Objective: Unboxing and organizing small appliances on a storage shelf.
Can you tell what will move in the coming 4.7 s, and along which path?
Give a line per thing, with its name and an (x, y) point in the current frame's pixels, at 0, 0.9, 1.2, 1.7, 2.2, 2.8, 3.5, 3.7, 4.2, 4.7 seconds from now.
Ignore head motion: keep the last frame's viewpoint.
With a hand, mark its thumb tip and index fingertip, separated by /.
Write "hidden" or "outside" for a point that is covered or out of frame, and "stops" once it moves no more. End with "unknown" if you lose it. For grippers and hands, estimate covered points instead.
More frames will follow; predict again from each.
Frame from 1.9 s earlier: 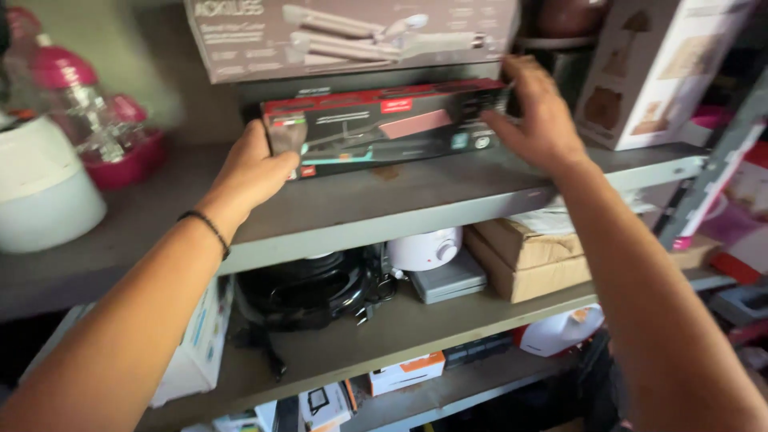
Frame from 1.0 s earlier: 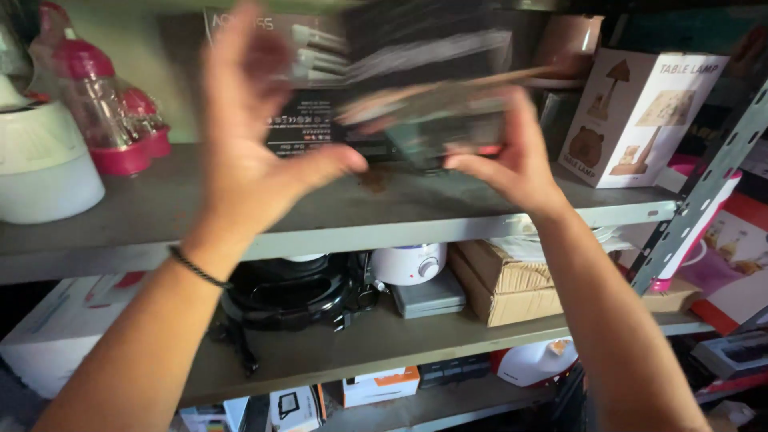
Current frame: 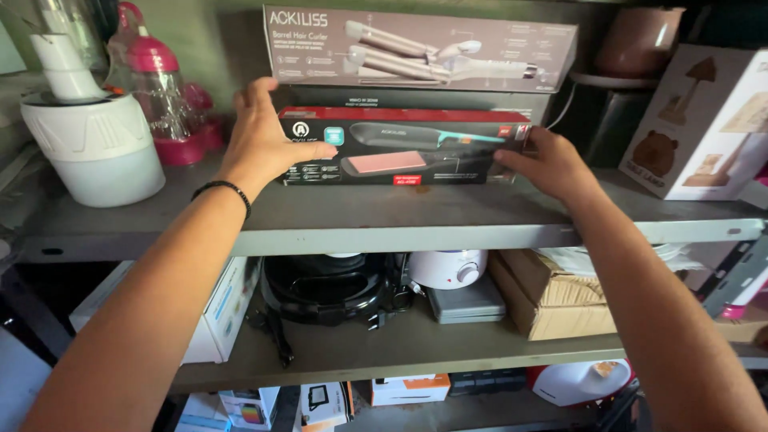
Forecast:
black and red hair straightener box: (404, 149) (403, 140) (426, 142) (433, 143) (460, 142) (467, 141) (474, 157) stops
orange and brown light bulb box: hidden hidden hidden hidden hidden hidden hidden hidden (393, 413) (419, 379)
left hand: (336, 160)/(274, 90) (348, 138)/(346, 128) (374, 140)/(363, 132) (369, 153)/(321, 152) (400, 153)/(351, 150) (390, 209)/(354, 187) (348, 265)/(335, 215) (350, 267)/(334, 218) (335, 372)/(317, 332) (454, 380)/(388, 366)
right hand: (493, 158)/(514, 150) (511, 120)/(530, 106) (520, 116)/(534, 120) (533, 147)/(572, 121) (534, 157)/(597, 107) (549, 131)/(558, 116) (543, 226)/(563, 176) (544, 298)/(579, 240) outside outside

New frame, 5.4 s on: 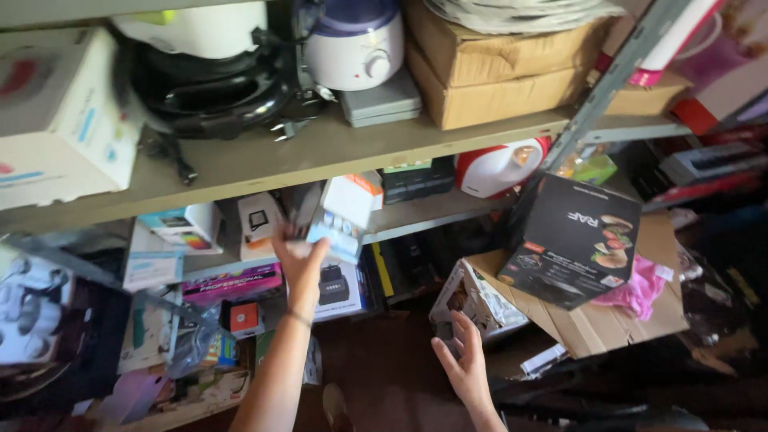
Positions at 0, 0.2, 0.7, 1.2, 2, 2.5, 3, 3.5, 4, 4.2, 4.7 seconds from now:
orange and brown light bulb box: (340, 218) (339, 255) (378, 297) (379, 211) (363, 252) (368, 291) (379, 300) (352, 296) (352, 280) (361, 278) (363, 272)
left hand: (324, 242)/(287, 223) (309, 286)/(312, 268) (328, 306)/(370, 301) (314, 241)/(329, 168) (362, 330)/(341, 238) (357, 352)/(376, 247) (371, 361)/(385, 260) (329, 349)/(346, 249) (333, 339)/(318, 230) (343, 336)/(325, 230) (342, 333)/(331, 221)
right hand: (438, 342)/(452, 315) (428, 336)/(444, 304) (397, 362)/(415, 270) (394, 277)/(418, 221) (399, 309)/(433, 211) (411, 354)/(381, 299) (386, 363)/(387, 286) (446, 336)/(433, 259) (422, 309)/(404, 269) (409, 315)/(415, 294) (384, 314)/(384, 297)

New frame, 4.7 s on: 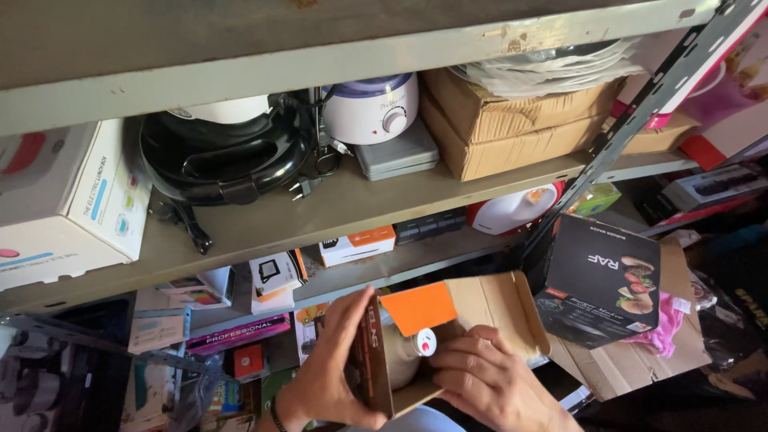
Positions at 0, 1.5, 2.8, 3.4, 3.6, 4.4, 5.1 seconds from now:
orange and brown light bulb box: (414, 354) (431, 359) (413, 344) (400, 350) (398, 363) (411, 362) (417, 361)
white LED bulb: (410, 352) (420, 369) (542, 327) (451, 361) (445, 365) (443, 353) (421, 356)
left hand: (390, 417)/(370, 289) (423, 422)/(416, 335) (391, 403)/(371, 302) (414, 426)/(388, 320) (426, 430)/(392, 322) (430, 412)/(399, 313) (430, 414)/(399, 317)
right hand: (435, 394)/(434, 375) (429, 385)/(424, 349) (612, 337)/(582, 301) (500, 406)/(506, 361) (495, 400)/(494, 354) (472, 350)/(501, 347) (423, 378)/(437, 334)

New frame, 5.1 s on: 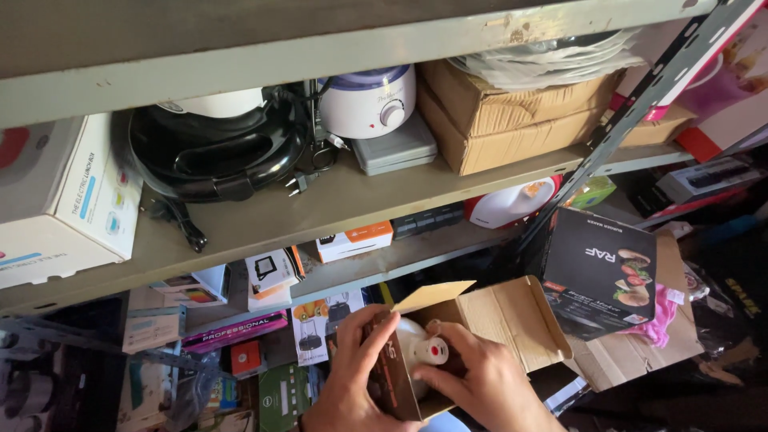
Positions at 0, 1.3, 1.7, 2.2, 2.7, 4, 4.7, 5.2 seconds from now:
orange and brown light bulb box: (414, 358) (419, 358) (416, 359) (404, 349) (403, 363) (418, 358) (418, 360) (437, 362)
left hand: (428, 410)/(395, 313) (413, 416)/(369, 300) (435, 415)/(380, 326) (414, 409)/(403, 340) outside/(392, 335) (423, 408)/(389, 296) (406, 420)/(401, 323) (417, 417)/(419, 325)
right hand: (420, 373)/(434, 329) (489, 380)/(474, 385) (448, 383)/(449, 328) (439, 377)/(448, 364) (431, 399)/(422, 365) (452, 355)/(415, 328) (430, 410)/(438, 362) (527, 377)/(543, 316)

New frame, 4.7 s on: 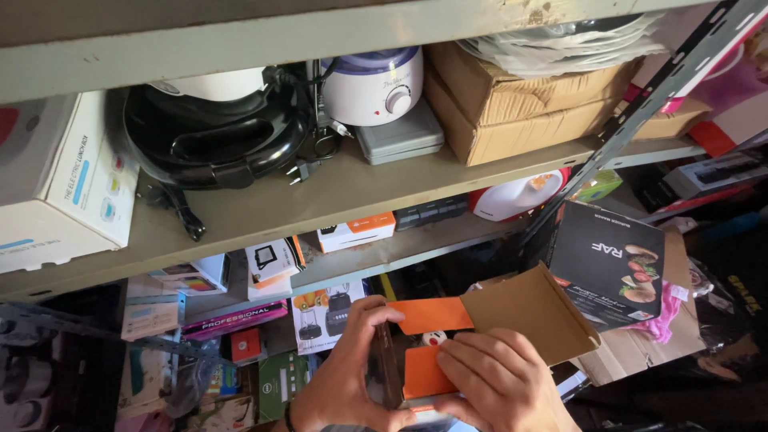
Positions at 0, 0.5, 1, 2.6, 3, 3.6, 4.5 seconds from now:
orange and brown light bulb box: (422, 356) (444, 358) (442, 360) (436, 296) (524, 254) outside outside
left hand: (409, 416)/(405, 318) (421, 415)/(424, 320) (433, 429)/(409, 297) (377, 260)/(399, 225) (469, 362)/(413, 240) unknown
right hand: (434, 407)/(443, 358) (536, 378)/(554, 315) (462, 417)/(438, 380) unknown

